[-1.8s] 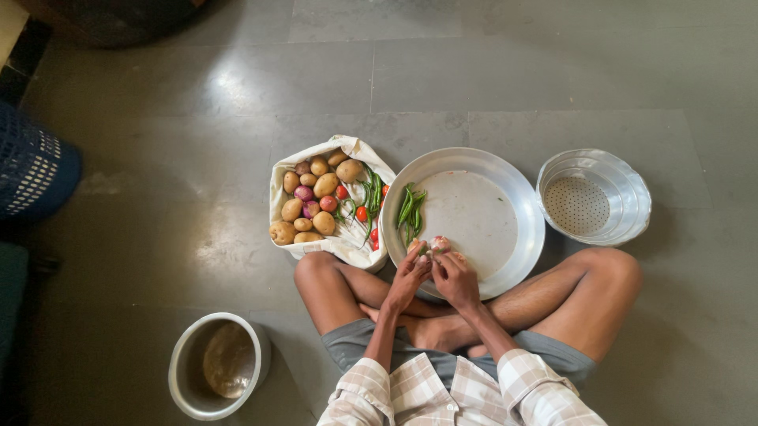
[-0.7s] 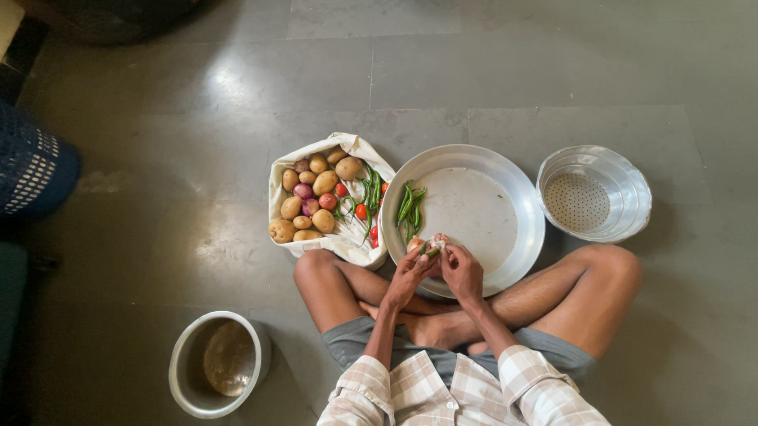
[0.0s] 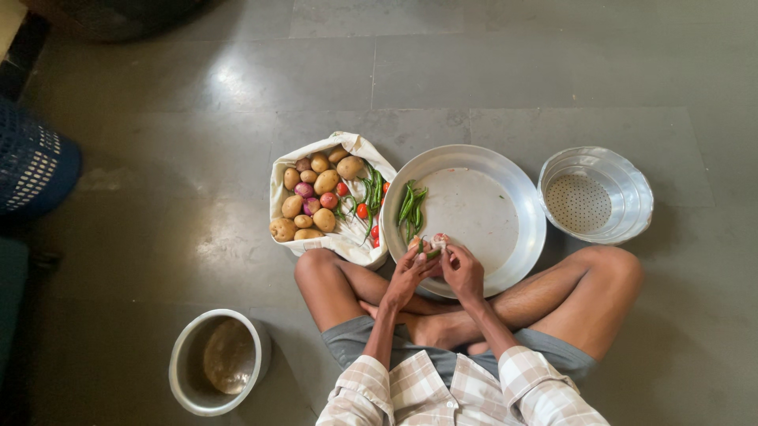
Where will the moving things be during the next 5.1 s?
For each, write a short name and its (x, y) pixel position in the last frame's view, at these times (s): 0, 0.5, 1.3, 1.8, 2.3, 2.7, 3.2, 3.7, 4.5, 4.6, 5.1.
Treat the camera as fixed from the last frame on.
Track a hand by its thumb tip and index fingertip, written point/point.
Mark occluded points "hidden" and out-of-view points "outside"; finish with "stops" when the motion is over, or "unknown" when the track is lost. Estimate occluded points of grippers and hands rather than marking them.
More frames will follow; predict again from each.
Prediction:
green chili pepper: (431, 254) (416, 245) (425, 254) (419, 245) (429, 249) (424, 246) (423, 252) (413, 245) (422, 251) (416, 251) (413, 250)
small white wiping cloth: (438, 245) (434, 250) (438, 247) (424, 256) (437, 245) (427, 255) (438, 248) (431, 247) (434, 245) (439, 245) (441, 246)
right hand: (444, 251)/(446, 246) (438, 255)/(441, 249) (442, 253)/(444, 250) (432, 262)/(435, 256) (440, 256)/(442, 252) (436, 258)/(439, 253) (442, 255)/(444, 248) (441, 258)/(441, 250) (441, 255)/(443, 248) (446, 252)/(447, 244) (447, 251)/(448, 243)

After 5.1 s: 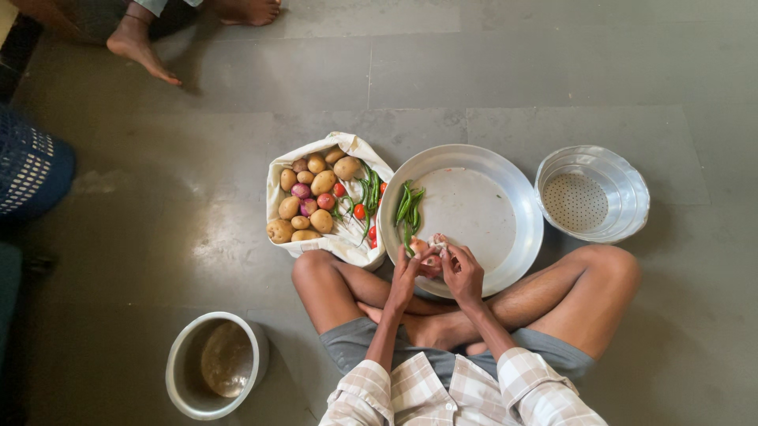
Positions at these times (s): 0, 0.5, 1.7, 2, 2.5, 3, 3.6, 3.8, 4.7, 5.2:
green chili pepper: (410, 251) (424, 248) (436, 250) (427, 252) (433, 250) (430, 251) (415, 247) (423, 252) (421, 258) (426, 272)
small white wiping cloth: (438, 246) (439, 247) (420, 252) (435, 247) (423, 251) (440, 245) (425, 251) (435, 244) (434, 247) (426, 248)
right hand: (444, 252)/(445, 243) (445, 252)/(446, 242) (429, 264)/(429, 254) (440, 253)/(443, 249) (431, 259)/(433, 253) (442, 250)/(445, 247) (433, 259)/(428, 247) (436, 253)/(436, 244) (439, 255)/(438, 245) (433, 258)/(432, 249)

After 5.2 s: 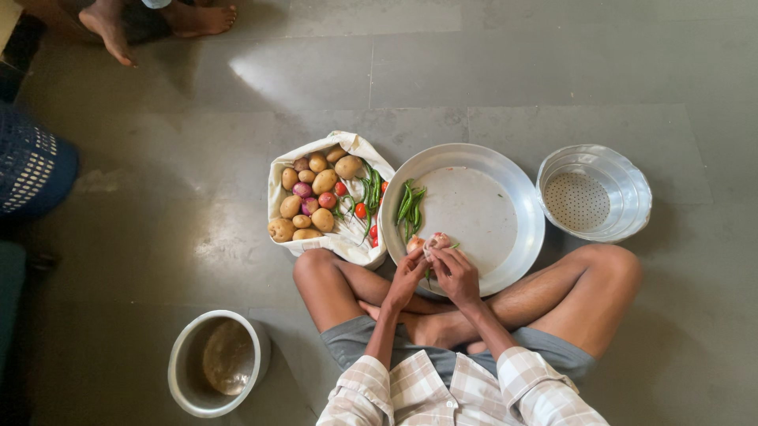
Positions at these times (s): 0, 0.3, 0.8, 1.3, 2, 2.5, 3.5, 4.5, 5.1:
green chili pepper: (428, 271) (427, 265) (430, 253) (438, 243) (435, 236) (416, 248) stops

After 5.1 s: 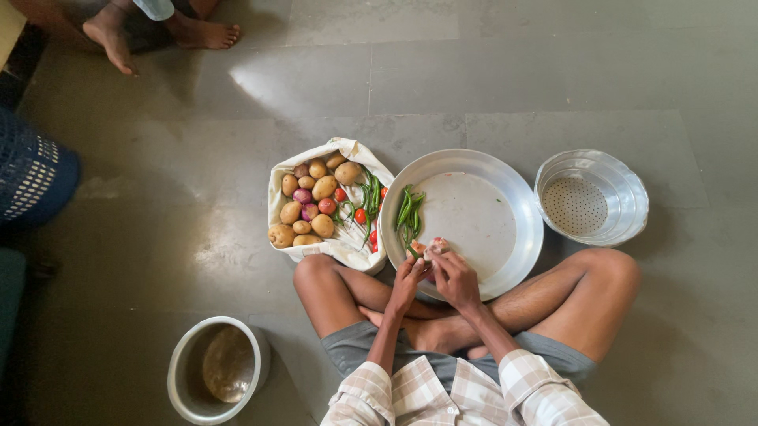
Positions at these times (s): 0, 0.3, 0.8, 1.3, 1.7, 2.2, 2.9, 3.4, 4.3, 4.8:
green chili pepper: (413, 252) (414, 252) (413, 251) (414, 251) (417, 255) (413, 250) (418, 237) hidden hidden hidden
small white wiping cloth: (428, 254) (430, 252) (425, 255) (427, 253) (433, 250) (425, 255) (450, 251) stops
left hand: (421, 257)/(430, 249) (422, 257)/(431, 250) (419, 256)/(428, 248) (422, 256)/(431, 251) (421, 256)/(430, 248) (420, 256)/(427, 247) (418, 243)/(421, 228) (407, 217)/(405, 217) (383, 207)/(379, 197) (376, 210)/(372, 199)
right hand: (435, 262)/(431, 250) (438, 260)/(434, 249) (432, 267)/(427, 256) (434, 261)/(430, 251) (440, 259)/(436, 247) (433, 262)/(428, 251) (455, 248)/(452, 237) stops

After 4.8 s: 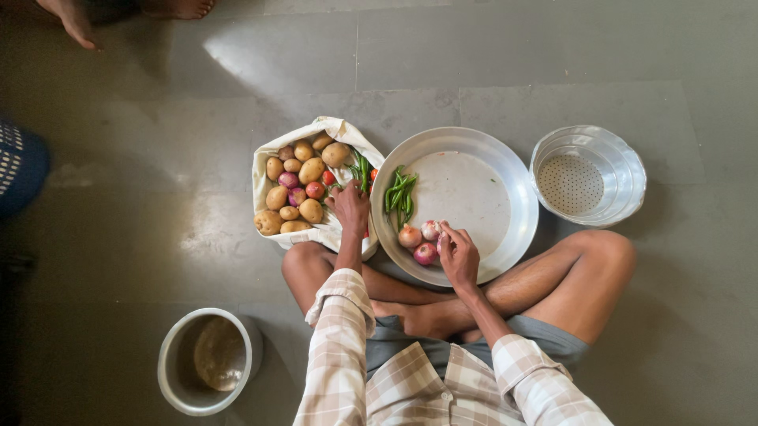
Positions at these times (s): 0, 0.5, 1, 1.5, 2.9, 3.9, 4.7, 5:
green chili pepper: hidden hidden hidden (372, 194) hidden (412, 225) (413, 249) (413, 246)
small white wiping cloth: (442, 230) (442, 229) (443, 229) (443, 228) (448, 223) (408, 244) (413, 239) (425, 233)
left hand: (363, 194)/(359, 183) (335, 187)/(334, 179) (345, 192)/(343, 185) (358, 217)/(358, 203) (417, 214)/(411, 213) (416, 258)/(419, 232) (416, 257)/(408, 226) (414, 253)/(407, 227)
right hand: (445, 235)/(442, 221) (444, 233)/(442, 222) (445, 234)/(443, 221) (443, 232)/(441, 219) (451, 231)/(449, 217) (418, 256)/(412, 243) (421, 250)/(417, 238) (428, 244)/(424, 231)

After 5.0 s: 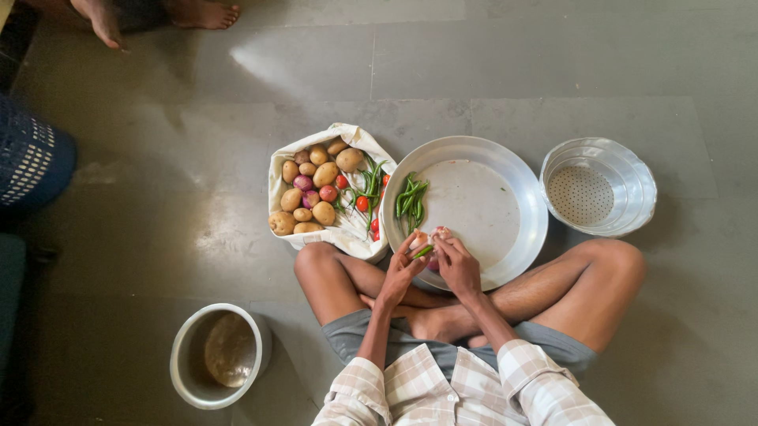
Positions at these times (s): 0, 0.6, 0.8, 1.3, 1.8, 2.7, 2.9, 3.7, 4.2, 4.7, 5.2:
left hand: (423, 258)/(417, 232) (422, 254)/(426, 240) (422, 254)/(426, 240) (419, 253)/(425, 242) (422, 255)/(424, 243) (420, 256)/(424, 247) (422, 256)/(427, 250) (424, 257)/(428, 253) (421, 257)/(424, 251) stops

